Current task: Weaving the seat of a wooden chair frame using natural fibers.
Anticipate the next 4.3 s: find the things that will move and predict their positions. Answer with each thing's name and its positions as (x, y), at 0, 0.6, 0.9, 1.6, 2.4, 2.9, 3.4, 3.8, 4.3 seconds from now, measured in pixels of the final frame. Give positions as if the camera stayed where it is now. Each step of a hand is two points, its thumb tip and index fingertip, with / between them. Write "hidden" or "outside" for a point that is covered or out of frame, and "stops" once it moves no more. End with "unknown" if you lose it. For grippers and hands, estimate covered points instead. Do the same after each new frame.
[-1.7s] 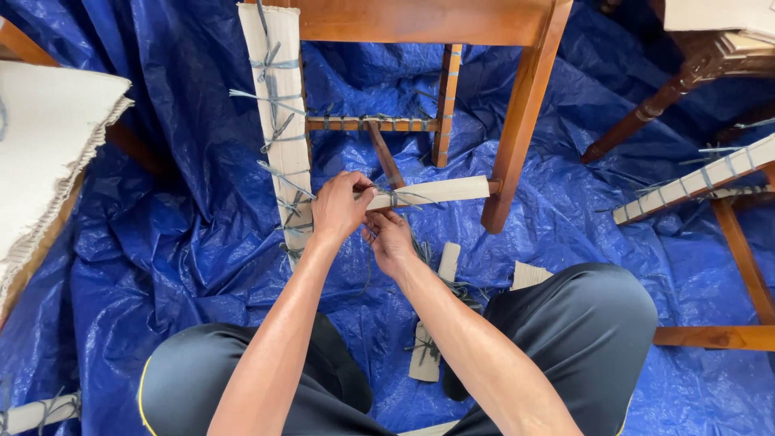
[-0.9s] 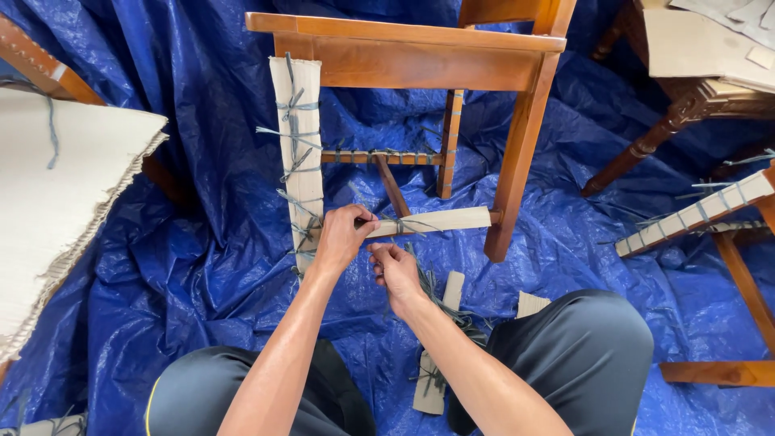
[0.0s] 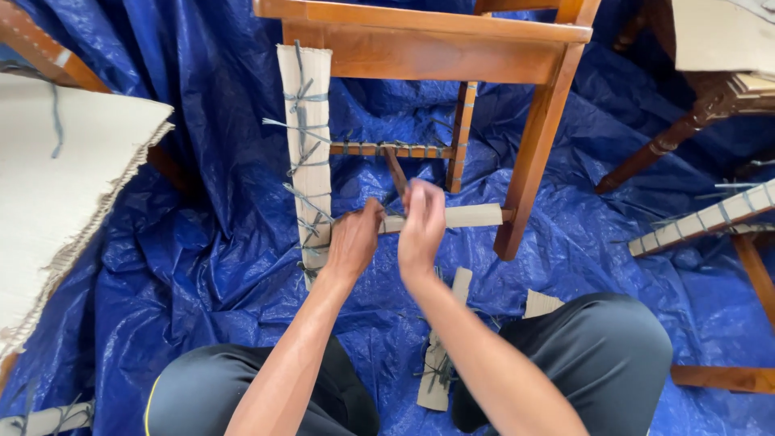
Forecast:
grey-blue tying strand: (387, 212) (378, 228) (377, 233) (392, 212) (383, 194) (368, 200) (373, 197) (384, 219) (379, 208)
left hand: (381, 215)/(376, 212) (380, 216)/(371, 213) (374, 210)/(369, 208) (379, 211)/(383, 205) (381, 190)/(380, 191) (364, 190)/(365, 189) (365, 188)/(367, 182) (372, 214)/(376, 202) (360, 221)/(366, 220)
right hand: (414, 192)/(406, 190) (375, 246)/(367, 247) (380, 256)/(373, 265) (398, 189)/(395, 199) (381, 209)/(376, 203) (377, 208)/(373, 207) (377, 211)/(379, 217) (388, 215)/(384, 208) (388, 199)/(384, 195)

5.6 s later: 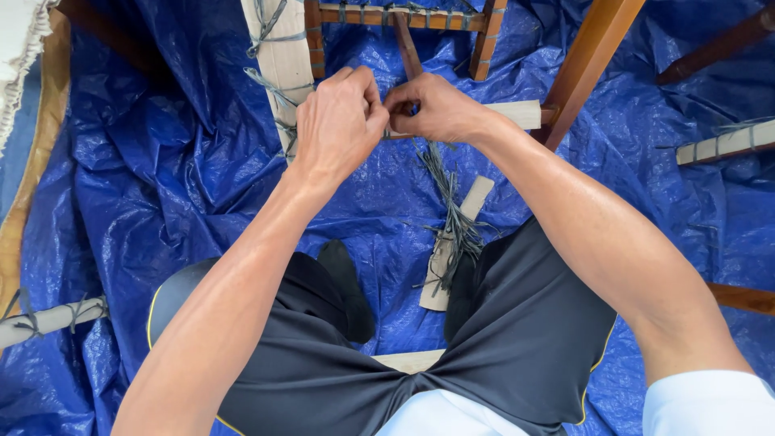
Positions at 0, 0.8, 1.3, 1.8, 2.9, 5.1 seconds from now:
left hand: (377, 105)/(368, 105) (377, 121)/(383, 83) (366, 103)/(376, 102) (376, 106)/(376, 103) (380, 109)/(377, 108) unknown
right hand: (388, 123)/(383, 119) (397, 119)/(392, 113) (385, 111)/(389, 97) (392, 107)/(398, 95) (393, 104)/(398, 91) (435, 201)/(446, 204)

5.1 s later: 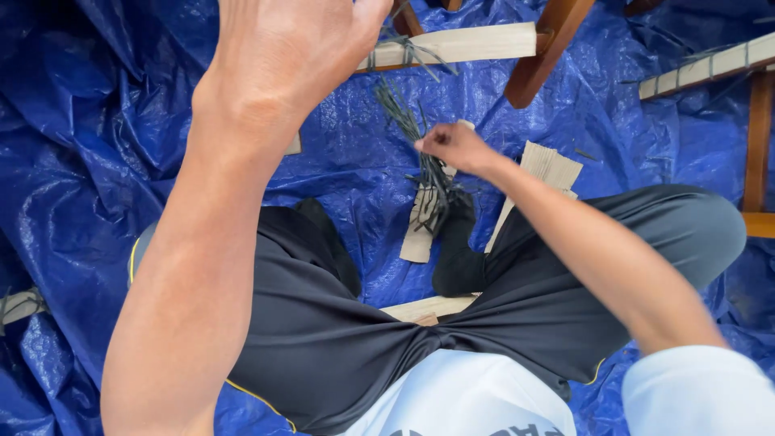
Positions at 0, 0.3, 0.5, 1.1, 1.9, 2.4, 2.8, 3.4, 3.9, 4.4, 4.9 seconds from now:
bundle of grey-blue strands: (429, 160) (483, 136) (521, 126) (503, 92) (456, 137) (528, 165) stops
grey-blue tying strand: hidden hidden hidden hidden (409, 32) (431, 40) (414, 89) (406, 77) (352, 93) (351, 80) (350, 78)
right hand: (418, 148)/(428, 152) (472, 138)/(481, 129) (495, 132)/(483, 104) (478, 123)/(471, 116) (464, 143)/(466, 147) (470, 98)/(470, 36) (417, 150)/(440, 149) (416, 108)/(401, 122) (347, 87)/(342, 75) (343, 73)/(334, 70) (343, 68)/(341, 68)

